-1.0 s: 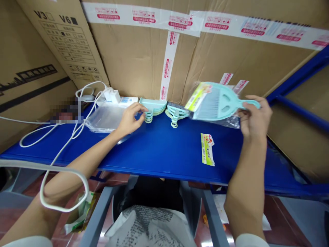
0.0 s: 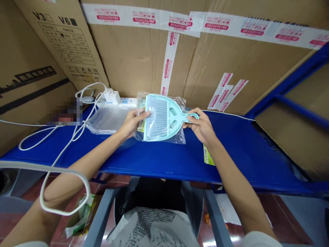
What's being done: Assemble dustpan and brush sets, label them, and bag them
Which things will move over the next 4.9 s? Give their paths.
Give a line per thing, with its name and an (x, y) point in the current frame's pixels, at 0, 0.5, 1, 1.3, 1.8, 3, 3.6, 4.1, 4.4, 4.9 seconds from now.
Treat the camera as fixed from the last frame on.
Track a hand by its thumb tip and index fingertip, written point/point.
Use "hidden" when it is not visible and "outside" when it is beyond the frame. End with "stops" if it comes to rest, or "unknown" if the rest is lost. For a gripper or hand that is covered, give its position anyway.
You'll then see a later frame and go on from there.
light blue dustpan: (166, 119) (162, 149) stops
light blue hand brush: (163, 119) (159, 148) stops
clear plastic bag: (161, 119) (157, 150) stops
yellow-green label card: (141, 122) (147, 110) (179, 131) (213, 143) (210, 148) (207, 152) (202, 150) (202, 150) (202, 148) (202, 148)
left hand: (151, 110)/(152, 111) (145, 111)/(141, 95) (164, 130)/(163, 109) (156, 116)/(153, 105) (156, 117)/(152, 107) (154, 118)/(153, 110) (155, 119)/(154, 111) (154, 119)/(154, 111) (153, 119)/(153, 112) (150, 118)/(151, 117)
right hand: (187, 116)/(192, 113) (176, 139)/(182, 137) (181, 126)/(181, 120) (212, 129)/(211, 127) (200, 130)/(206, 132) (198, 138)/(200, 133) (194, 136)/(197, 131) (195, 137)/(196, 131) (190, 125)/(193, 121) (172, 136)/(168, 129)

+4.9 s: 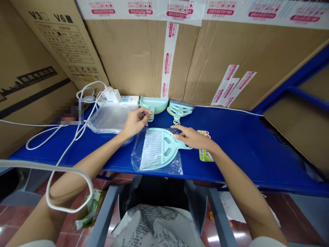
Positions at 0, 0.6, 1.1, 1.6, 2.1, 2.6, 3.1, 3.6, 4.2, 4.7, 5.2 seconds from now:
light blue dustpan: (161, 148) (173, 120) (171, 123) (159, 114) (92, 72) (80, 69) (85, 71) (99, 76) (125, 93) (165, 82) (158, 94)
light blue hand brush: (160, 148) (172, 120) (169, 124) (157, 115) (92, 77) (79, 74) (85, 75) (98, 80) (122, 94) (165, 78) (160, 89)
clear plastic bag: (157, 151) (165, 122) (166, 124) (181, 120) (171, 110) (116, 113) (112, 117) (108, 116) stops
left hand: (150, 116)/(151, 115) (149, 110)/(143, 107) (156, 118)/(153, 117) (146, 108)/(143, 112) (81, 79)/(85, 78) (72, 80)/(79, 78) (78, 81)/(84, 79) (91, 82)/(94, 84) (117, 91)/(118, 94) (122, 87)/(134, 96) (145, 109)/(142, 108)
right hand: (173, 134)/(170, 127) (190, 110)/(190, 106) (188, 111)/(190, 113) (200, 107)/(202, 114) (196, 96)/(198, 104) (131, 100)/(129, 104) (111, 110)/(114, 107) (101, 127)/(108, 114) (142, 116)/(133, 112) (179, 94)/(173, 91) (163, 98)/(163, 97)

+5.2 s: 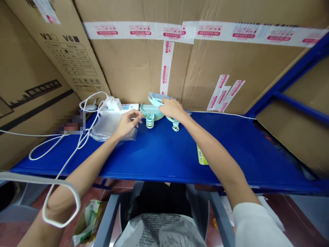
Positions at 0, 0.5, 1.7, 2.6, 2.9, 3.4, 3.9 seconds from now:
light blue dustpan: (157, 102) (150, 110) (153, 110) stops
light blue hand brush: (158, 98) (143, 96) (181, 109) (177, 111) stops
left hand: (145, 117)/(142, 116) (146, 118)/(146, 115) (148, 122)/(150, 118) (148, 123)/(151, 117) (148, 123)/(151, 117) (148, 121)/(149, 116) (148, 120)/(149, 116)
right hand: (162, 106)/(162, 104) (147, 101)/(151, 101) (179, 123)/(178, 115) (172, 123)/(175, 108) (178, 122)/(175, 114) (172, 119)/(179, 104) (174, 127)/(173, 111)

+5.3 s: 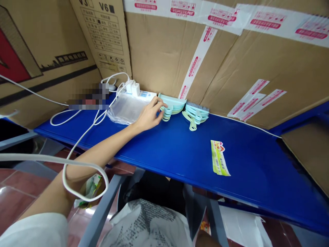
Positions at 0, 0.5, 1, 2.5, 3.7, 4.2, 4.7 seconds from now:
light blue dustpan: (172, 103) (172, 103) (172, 103) (174, 103) (187, 147) (188, 145) (185, 140)
light blue dustpan: hidden hidden hidden hidden (201, 157) (203, 155) (207, 150)
left hand: (163, 111)/(168, 108) (162, 111)/(167, 108) (163, 110)/(166, 108) (173, 112)/(166, 112) (186, 187)/(185, 184) (185, 180)/(185, 179) (168, 178)/(177, 180)

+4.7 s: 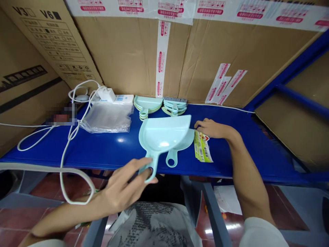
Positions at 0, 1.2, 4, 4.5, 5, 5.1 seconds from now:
light blue dustpan: (163, 134) (139, 136) stops
left hand: (147, 173)/(154, 173) (115, 134)/(117, 122) unknown

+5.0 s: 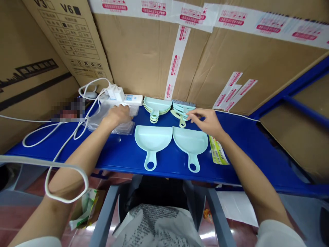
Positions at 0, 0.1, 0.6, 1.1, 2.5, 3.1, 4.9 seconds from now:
light blue dustpan: (153, 139) (153, 139) (161, 138) (159, 139) stops
light blue hand brush: (184, 107) (184, 107) (184, 107) (184, 107) (188, 99) (176, 92) (156, 109)
light blue hand brush: hidden hidden hidden hidden (188, 103) (177, 97) (134, 118)
left hand: (136, 117)/(128, 110) (136, 113)/(127, 107) (161, 154)/(172, 132) (158, 154)/(171, 135) (158, 122)/(156, 118) (160, 112)/(156, 94) (172, 130)/(176, 127)
right hand: (190, 115)/(187, 117) (195, 116)/(192, 117) (192, 144)/(190, 131) (193, 145)/(193, 132) (194, 107)/(195, 106) (209, 103)/(204, 107) (180, 123)/(179, 118)

